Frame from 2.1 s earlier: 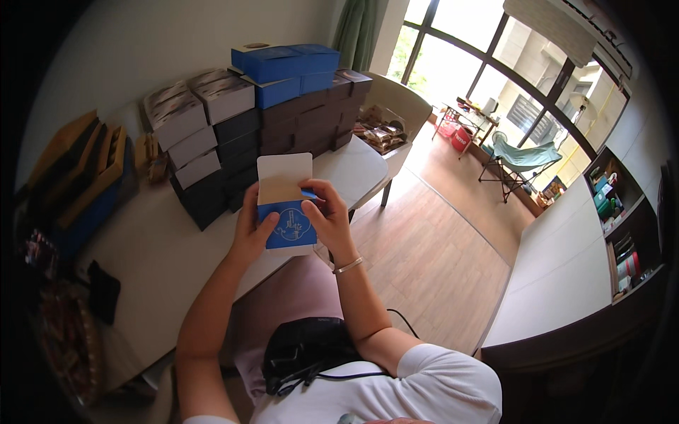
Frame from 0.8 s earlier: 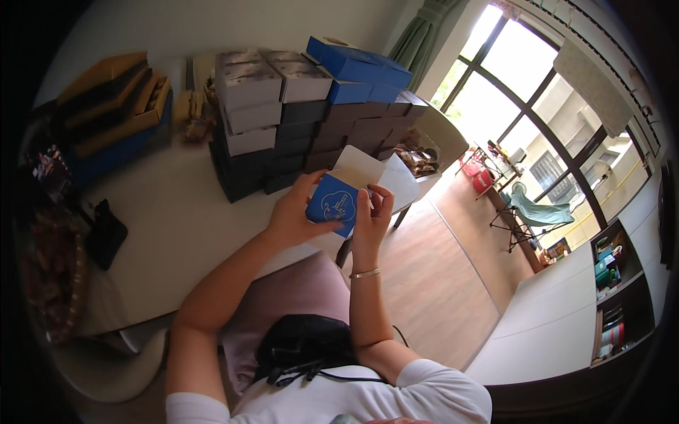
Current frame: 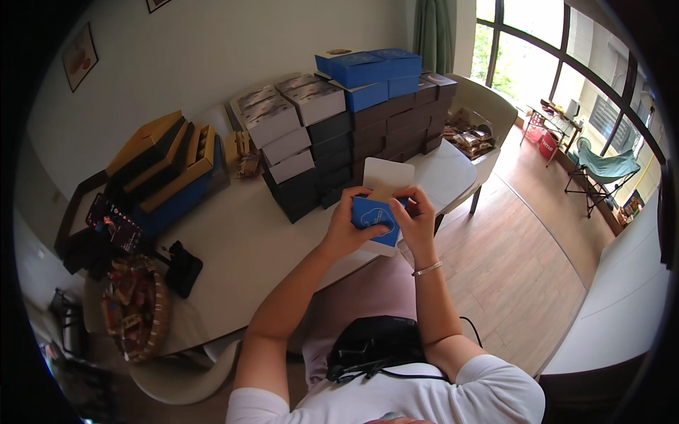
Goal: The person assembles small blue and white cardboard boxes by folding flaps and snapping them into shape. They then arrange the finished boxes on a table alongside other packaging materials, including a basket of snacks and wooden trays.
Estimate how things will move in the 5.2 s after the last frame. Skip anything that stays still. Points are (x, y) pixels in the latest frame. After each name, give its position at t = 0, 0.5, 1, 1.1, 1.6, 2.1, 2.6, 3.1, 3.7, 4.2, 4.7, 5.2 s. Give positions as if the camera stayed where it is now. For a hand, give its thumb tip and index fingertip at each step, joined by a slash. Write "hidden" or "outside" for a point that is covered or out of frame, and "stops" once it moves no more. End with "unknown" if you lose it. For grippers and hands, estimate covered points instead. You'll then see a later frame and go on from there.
small blue box with cream picture face: (377, 219) (384, 218) (391, 209) (390, 211) (388, 209) (371, 207) (369, 206) (369, 204) (373, 204) (372, 203) (380, 208) (378, 209)
left hand: (387, 231)/(367, 191) (390, 236)/(373, 193) (399, 237)/(376, 185) (399, 239)/(376, 184) (392, 234)/(375, 190) (381, 226)/(362, 184) (380, 223)/(356, 174) (380, 219)/(362, 175) (384, 221)/(362, 173) (391, 226)/(355, 172) (389, 228)/(370, 181) (390, 223)/(369, 177)
right hand: (389, 200)/(396, 195) (409, 193)/(421, 169) (423, 185)/(417, 179) (415, 188)/(412, 181) (428, 189)/(405, 186) (385, 199)/(380, 182) (383, 199)/(377, 183) (374, 206)/(375, 181) (374, 206)/(375, 181) (380, 203)/(376, 184) (389, 196)/(390, 185) (382, 202)/(380, 183)

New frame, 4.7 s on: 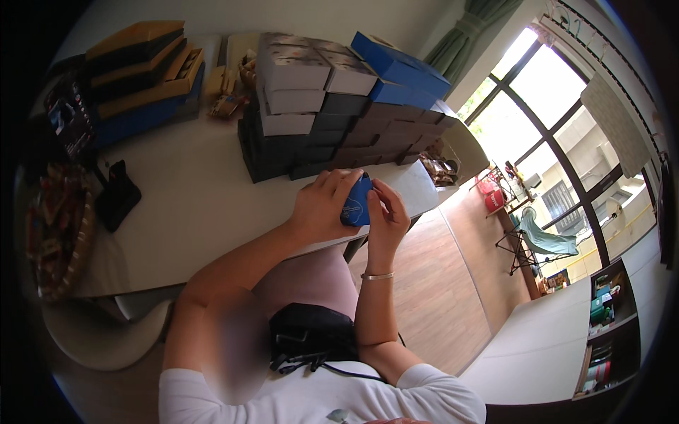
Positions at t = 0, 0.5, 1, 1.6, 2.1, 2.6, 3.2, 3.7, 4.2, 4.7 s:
small blue box with cream picture face: (356, 200) (356, 201) (343, 197) (375, 194) (358, 198) (360, 199) (344, 205) (355, 205) stops
left hand: (355, 222)/(360, 171) (358, 217)/(363, 168) (346, 205)/(355, 167) (356, 197)/(329, 143) (356, 196)/(339, 155) (357, 212)/(351, 188) (339, 181)/(339, 184) (356, 233)/(356, 173) (351, 229)/(351, 182) (353, 225)/(351, 172)
right hand: (371, 192)/(375, 182) (363, 195)/(369, 177) (334, 207)/(360, 171) (390, 195)/(405, 181) (368, 206)/(377, 185) (391, 197)/(380, 186) (366, 196)/(359, 194) (379, 193)/(371, 197) (385, 199)/(377, 186) (374, 200)/(370, 183)

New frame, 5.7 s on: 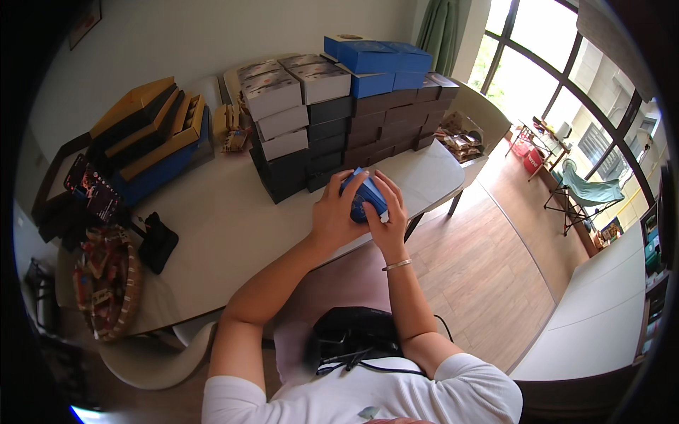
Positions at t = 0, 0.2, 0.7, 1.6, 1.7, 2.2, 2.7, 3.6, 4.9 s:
small blue box with cream picture face: (365, 197) (362, 195) (356, 195) (386, 170) (395, 141) (397, 8) (376, 42) stops
left hand: (376, 216)/(362, 169) (374, 212)/(356, 171) (338, 177)/(367, 171) (378, 149)/(385, 134) (387, 119)/(395, 103) outside/(373, 0) (388, 69)/(355, 43) (297, 259)/(310, 230) unknown
right hand: (368, 199)/(371, 181) (366, 201)/(370, 184) (352, 226)/(379, 169) (401, 213)/(405, 157) (411, 185)/(419, 128) (398, 26)/(410, 0) (372, 45)/(382, 40) (376, 179)/(376, 178) (372, 239)/(356, 218)

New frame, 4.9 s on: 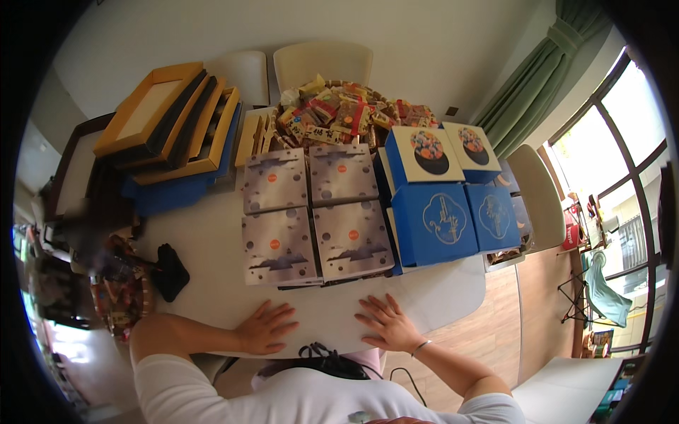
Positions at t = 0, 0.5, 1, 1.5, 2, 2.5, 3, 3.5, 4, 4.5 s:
right hand: (365, 339)/(359, 316) (365, 338)/(360, 316) (363, 340)/(357, 316) (363, 341)/(358, 318) (363, 344)/(363, 329) (363, 350)/(366, 339) (368, 357)/(367, 348) (374, 358)/(371, 346) (366, 342)/(364, 324) (305, 333)/(297, 322)

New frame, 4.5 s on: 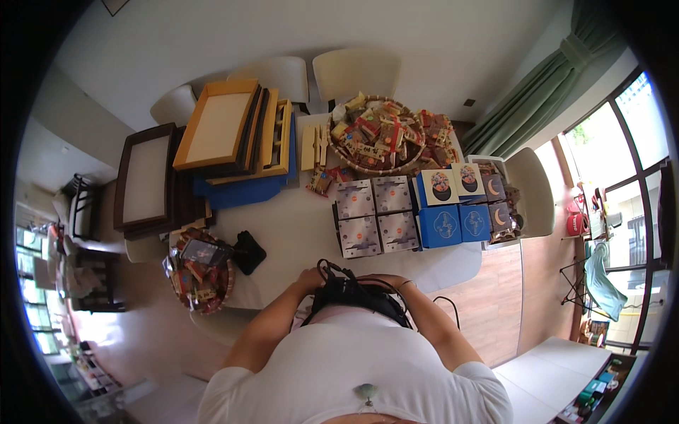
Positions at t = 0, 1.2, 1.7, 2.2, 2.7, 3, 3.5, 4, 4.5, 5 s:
small white and lilac patterned box: (354, 198) (354, 198) (354, 198) (354, 198) (354, 198) (354, 198) (354, 198) (351, 199) (333, 202) (301, 245)
left hand: (325, 282)/(324, 279) (394, 320)/(400, 318) (412, 334)/(416, 329) (341, 283)/(342, 272) (351, 278)/(350, 269) (343, 275)/(342, 267) (329, 245)/(331, 243) (348, 198)/(336, 192) (325, 200)/(326, 197) (298, 236)/(300, 228)
right hand: (360, 288)/(351, 282) (426, 349)/(420, 314) (429, 378)/(422, 367) (412, 296)/(413, 287) (377, 294)/(372, 278) (509, 374)/(521, 365) unknown

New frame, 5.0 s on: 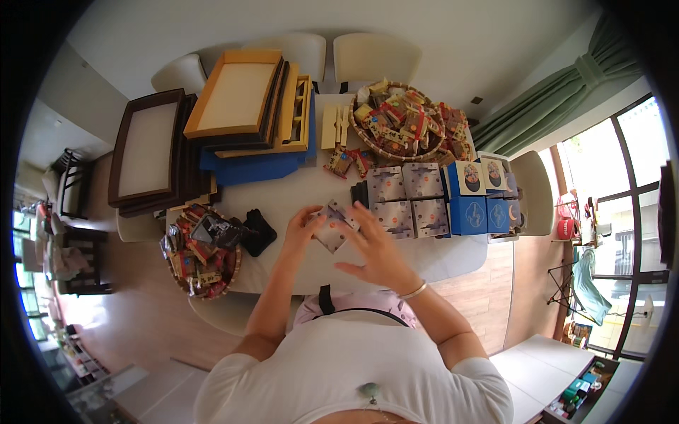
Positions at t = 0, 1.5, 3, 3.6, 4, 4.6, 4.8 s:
small white and lilac patterned box: (332, 226) (341, 269) (389, 285) (385, 273) (392, 279) (397, 268) (379, 256)
left hand: (322, 216)/(321, 209) (349, 288)/(343, 250) (373, 306)/(382, 253) (373, 283)/(370, 248) (376, 286)/(385, 254) (388, 284)/(366, 236) (366, 255)/(342, 221)
right hand: (339, 261)/(341, 221) (344, 272)/(345, 265) (396, 284)/(384, 265) (385, 282)/(384, 252) (388, 282)/(388, 255) (385, 289)/(399, 245) (380, 279)/(393, 241)

